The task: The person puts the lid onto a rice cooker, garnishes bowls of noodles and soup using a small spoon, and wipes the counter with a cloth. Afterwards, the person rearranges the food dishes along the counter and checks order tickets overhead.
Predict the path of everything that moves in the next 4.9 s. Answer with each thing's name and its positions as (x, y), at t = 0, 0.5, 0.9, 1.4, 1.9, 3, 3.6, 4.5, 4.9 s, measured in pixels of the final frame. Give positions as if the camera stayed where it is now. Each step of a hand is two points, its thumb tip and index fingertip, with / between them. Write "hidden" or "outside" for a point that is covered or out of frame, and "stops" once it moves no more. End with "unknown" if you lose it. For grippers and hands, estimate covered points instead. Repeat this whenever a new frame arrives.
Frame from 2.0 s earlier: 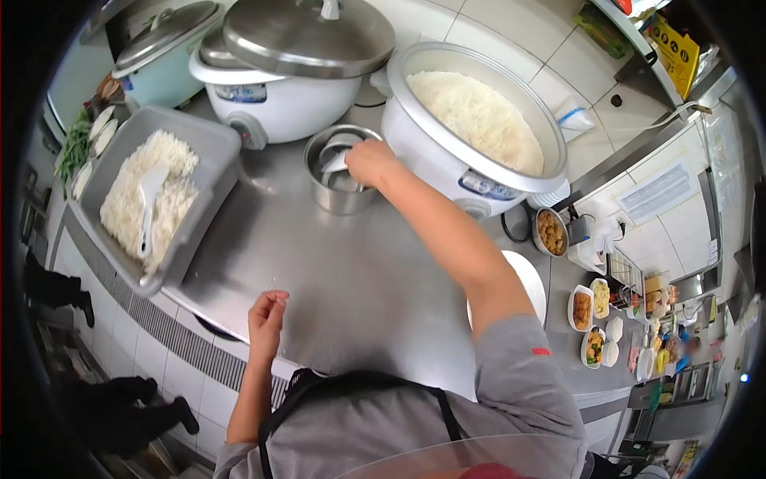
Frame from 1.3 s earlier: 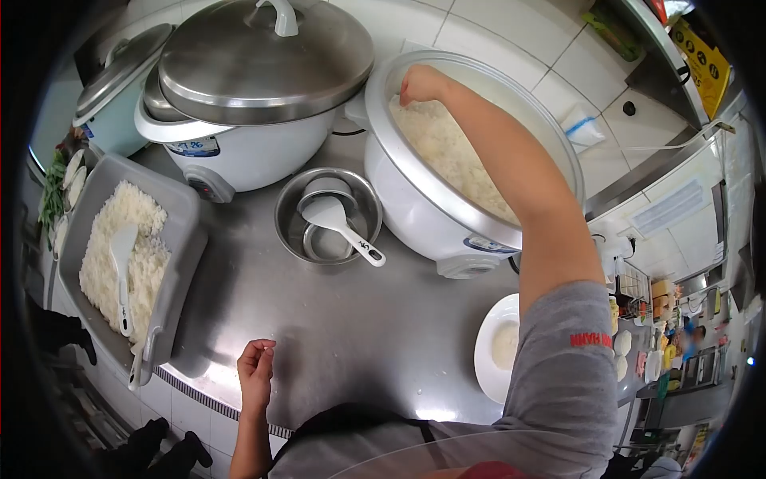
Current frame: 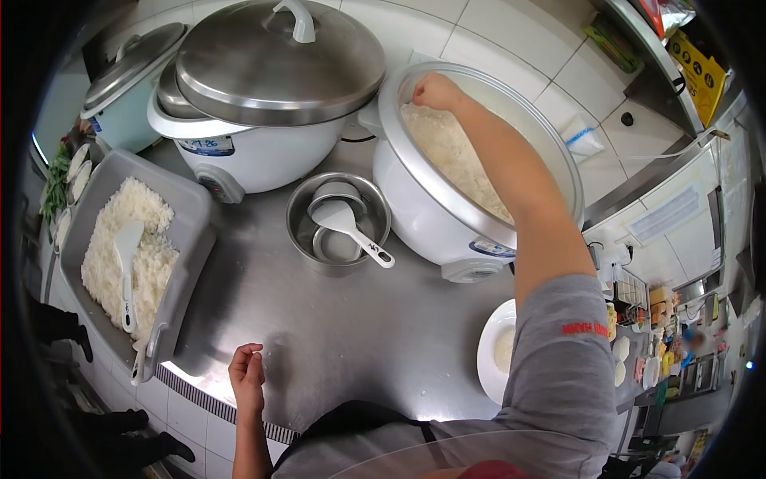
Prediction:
steel rice cooker lid: (280, 62) (280, 62) (280, 62) (266, 48) (484, 130) (501, 128) (501, 128) (501, 128) hidden
pink cloth: hidden hidden hidden hidden hidden (639, 370) (639, 370) (640, 377) (649, 420)
left hand: (258, 350)/(261, 346) (255, 365)/(257, 359) (242, 391)/(245, 387) (228, 386)/(230, 382) (234, 400)/(236, 396) (464, 442)/(466, 439) (608, 459)/(618, 450) (641, 375)/(643, 369) (655, 414)/(654, 411)
right hand: (418, 99)/(419, 97) (371, 80)/(360, 88) (185, 154)/(170, 136) (271, 1)/outside (519, 85)/(536, 75) (581, 415)/(583, 418) outside outside (643, 418)/(648, 411)

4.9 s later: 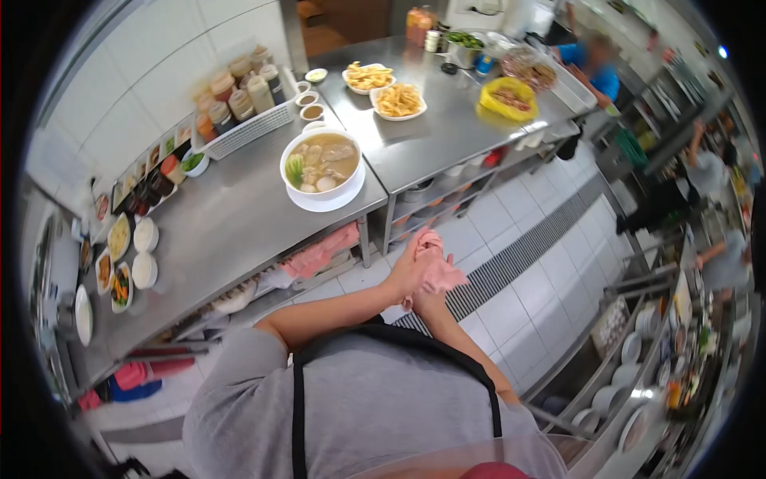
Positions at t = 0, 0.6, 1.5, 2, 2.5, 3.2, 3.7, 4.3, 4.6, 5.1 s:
pink cloth: (436, 268) (306, 240) (234, 219) (273, 220) (311, 218) (231, 237) (199, 261) (178, 249) stops
white bowl of noodle soup: (322, 163) (322, 163) (322, 163) (322, 163) (318, 164) (242, 190) (211, 205) (204, 207) stops
white underplate: (326, 183) (326, 183) (326, 183) (326, 183) (329, 182) (255, 205) (226, 217) (219, 216) stops
small metal spoon: hidden hidden hidden hidden hidden hidden hidden (153, 159) (153, 159) (184, 135)
white dish of fried strips: (399, 102) (399, 102) (425, 83) (407, 70) stops
left hand: (426, 247)/(434, 236) (289, 227)/(287, 221) (241, 212)/(229, 210) (267, 212)/(262, 210) (308, 206)/(299, 206) (226, 232)/(219, 226) (186, 235)/(186, 226) (179, 238)/(170, 230) unknown
right hand: (405, 272)/(414, 247) (373, 190)/(366, 194) (444, 87)/(438, 91) (431, 74)/(429, 76) (356, 164)/(346, 161) (276, 175)/(271, 176) (222, 171)/(220, 174) (170, 145)/(172, 140) (171, 137)/(172, 136) (181, 130)/(178, 136)

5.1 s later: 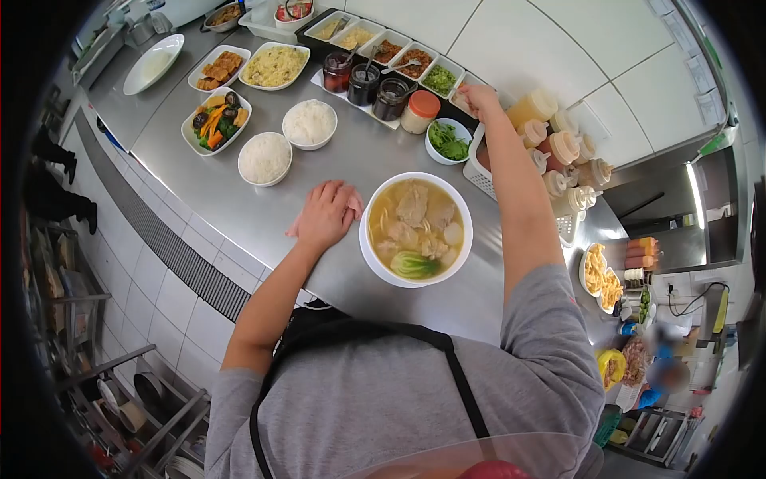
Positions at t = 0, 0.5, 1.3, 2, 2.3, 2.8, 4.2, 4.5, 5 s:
pink cloth: (335, 210) (333, 211) (335, 199) (356, 139) (356, 140) (345, 154) (357, 157) (357, 157) (362, 151)
small metal spoon: (464, 96) (473, 101) (463, 130) (385, 70) (424, 53) (427, 63) (459, 70) (457, 200) (446, 104)
left hand: (348, 205)/(350, 186) (347, 205)/(351, 185) (344, 196)/(349, 177) (373, 137)/(369, 117) (371, 136)/(369, 119) (387, 130)/(387, 126) (369, 208)/(378, 188) (369, 207)/(377, 192) (352, 169)/(357, 154)
right hand: (469, 89)/(458, 84) (496, 104)/(485, 96) (495, 143)/(483, 134) (389, 71)/(387, 62) (424, 42)/(426, 39) (442, 52)/(442, 51) (478, 78)/(471, 78) (483, 206)/(480, 203) (475, 117)/(469, 116)

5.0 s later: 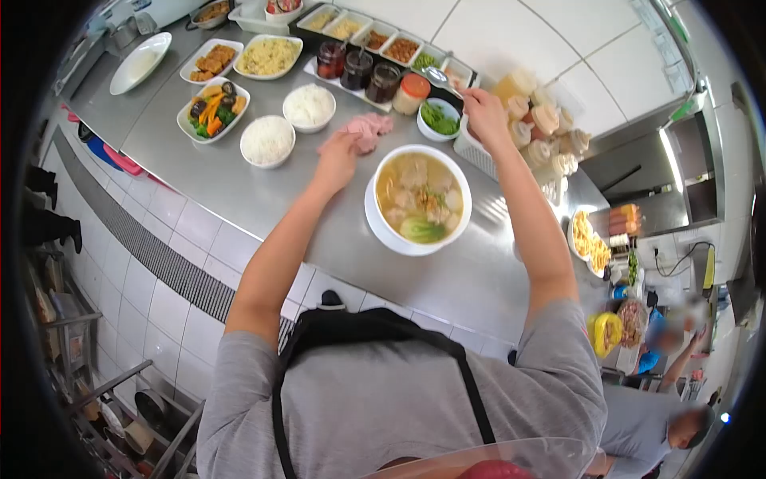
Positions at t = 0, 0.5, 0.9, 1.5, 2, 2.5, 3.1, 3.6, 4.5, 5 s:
pink cloth: (361, 131) (352, 179) (367, 225) (481, 232) (471, 213) (458, 259) (476, 293) stops
white bowl of noodle soup: (420, 198) (420, 198) (420, 198) (435, 199) (397, 188) (417, 205) (434, 219) (433, 220) (441, 220) (441, 220)
white underplate: (413, 208) (413, 208) (413, 208) (427, 213) (393, 209) (412, 223) (429, 231) stops
small metal spoon: (443, 81) (426, 73) hidden hidden hidden hidden hidden hidden hidden hidden
left hand: (355, 145)/(359, 132) (356, 182)/(353, 173) (381, 257)/(378, 244) (459, 261)/(459, 250) (365, 215)/(365, 208) (394, 246)/(386, 244) (416, 264)/(408, 262) (414, 265)/(405, 262) (411, 279)/(412, 277) (270, 276)/(271, 271)
right hand: (468, 91)/(462, 92) (434, 81)/(437, 69) (482, 206)/(482, 197) (494, 235)/(495, 222) (462, 225)/(461, 213) (445, 276)/(442, 264) (614, 155)/(610, 123) (649, 45)/(649, 27) (513, 297)/(502, 290) (344, 298)/(331, 277)

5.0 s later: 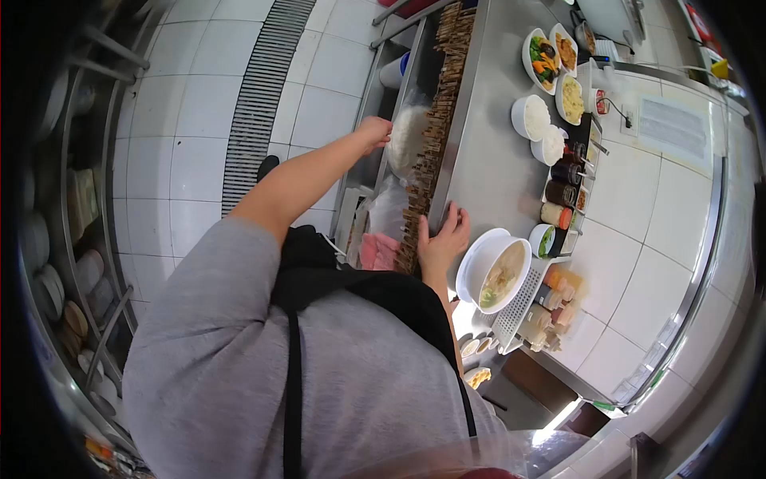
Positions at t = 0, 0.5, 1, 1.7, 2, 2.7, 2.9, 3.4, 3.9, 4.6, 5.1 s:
pink cloth: (435, 326) (435, 326) (435, 326) (435, 326) (435, 326) (446, 316) (463, 312) (454, 303) (443, 266) (432, 316) (432, 316)
wooden clothespin: hidden (433, 109) (431, 251) (488, 307) stops
left hand: (393, 123)/(393, 122) (436, 106)/(433, 108) (429, 243)/(430, 234) (451, 300)/(466, 292) (449, 309)/(460, 305) (502, 220)/(502, 205) (486, 244)/(482, 235) (485, 246)/(484, 239) (483, 245)/(483, 239) (528, 234)/(513, 229) (533, 252)/(515, 253)
right hand: (426, 217)/(456, 202) (435, 215)/(461, 201) (419, 252)/(444, 238) (491, 313)/(488, 309) (492, 309)/(488, 304) (451, 341)/(455, 337) (475, 330)/(479, 328) (471, 318)/(473, 320) (463, 271)/(469, 270) (467, 342)/(475, 341) (487, 317)/(482, 303)

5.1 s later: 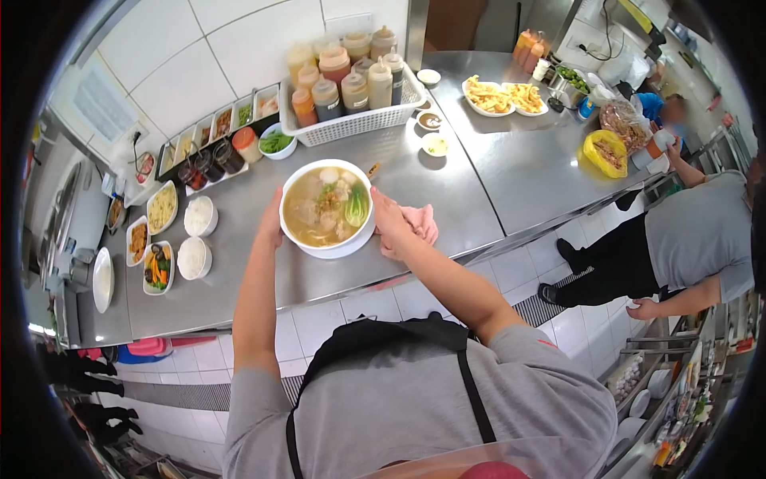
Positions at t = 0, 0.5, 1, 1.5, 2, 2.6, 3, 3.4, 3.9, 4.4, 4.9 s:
pink cloth: (410, 230) (410, 230) (410, 230) (410, 230) (410, 230) (410, 230) (410, 230) (410, 230) (378, 227) (282, 246) (280, 246)
white bowl of noodle soup: (326, 205) (414, 171) (537, 153) (552, 147) (552, 147) (552, 147) (552, 147) (552, 147) (552, 147) hidden hidden
white underplate: (330, 223) (411, 193) (530, 165) (542, 161) (542, 161) (542, 161) (542, 161) (542, 161) hidden hidden hidden
white dish of fried strips: (524, 98) (524, 98) (524, 98) (524, 98) (523, 91) (516, 80) (516, 80) (516, 80) (516, 80) hidden hidden
white dish of heaped fried strips: (487, 96) (487, 96) (487, 96) (487, 96) (485, 90) (480, 81) (480, 81) (480, 81) (480, 81) hidden hidden
wooden clothespin: (373, 170) (452, 136) (546, 125) (544, 124) (544, 124) (544, 124) hidden hidden hidden hidden hidden
left hand: (279, 184)/(298, 186) (359, 144)/(372, 158) (501, 138)/(511, 151) (520, 142)/(517, 159) (477, 99)/(472, 97) (498, 136)/(496, 142) (489, 193)/(493, 204) (457, 246)/(458, 254) (322, 329)/(321, 325) (282, 306)/(283, 299) (265, 315)/(266, 305)
right hand: (372, 187)/(365, 191) (469, 148)/(453, 157) (567, 136)/(560, 141) (564, 131)/(558, 132) (541, 100)/(534, 96) (564, 118)/(559, 119) (567, 161)/(563, 159) (581, 120)/(580, 115) (375, 256)/(356, 245) (269, 279)/(259, 264) (267, 279)/(257, 266)

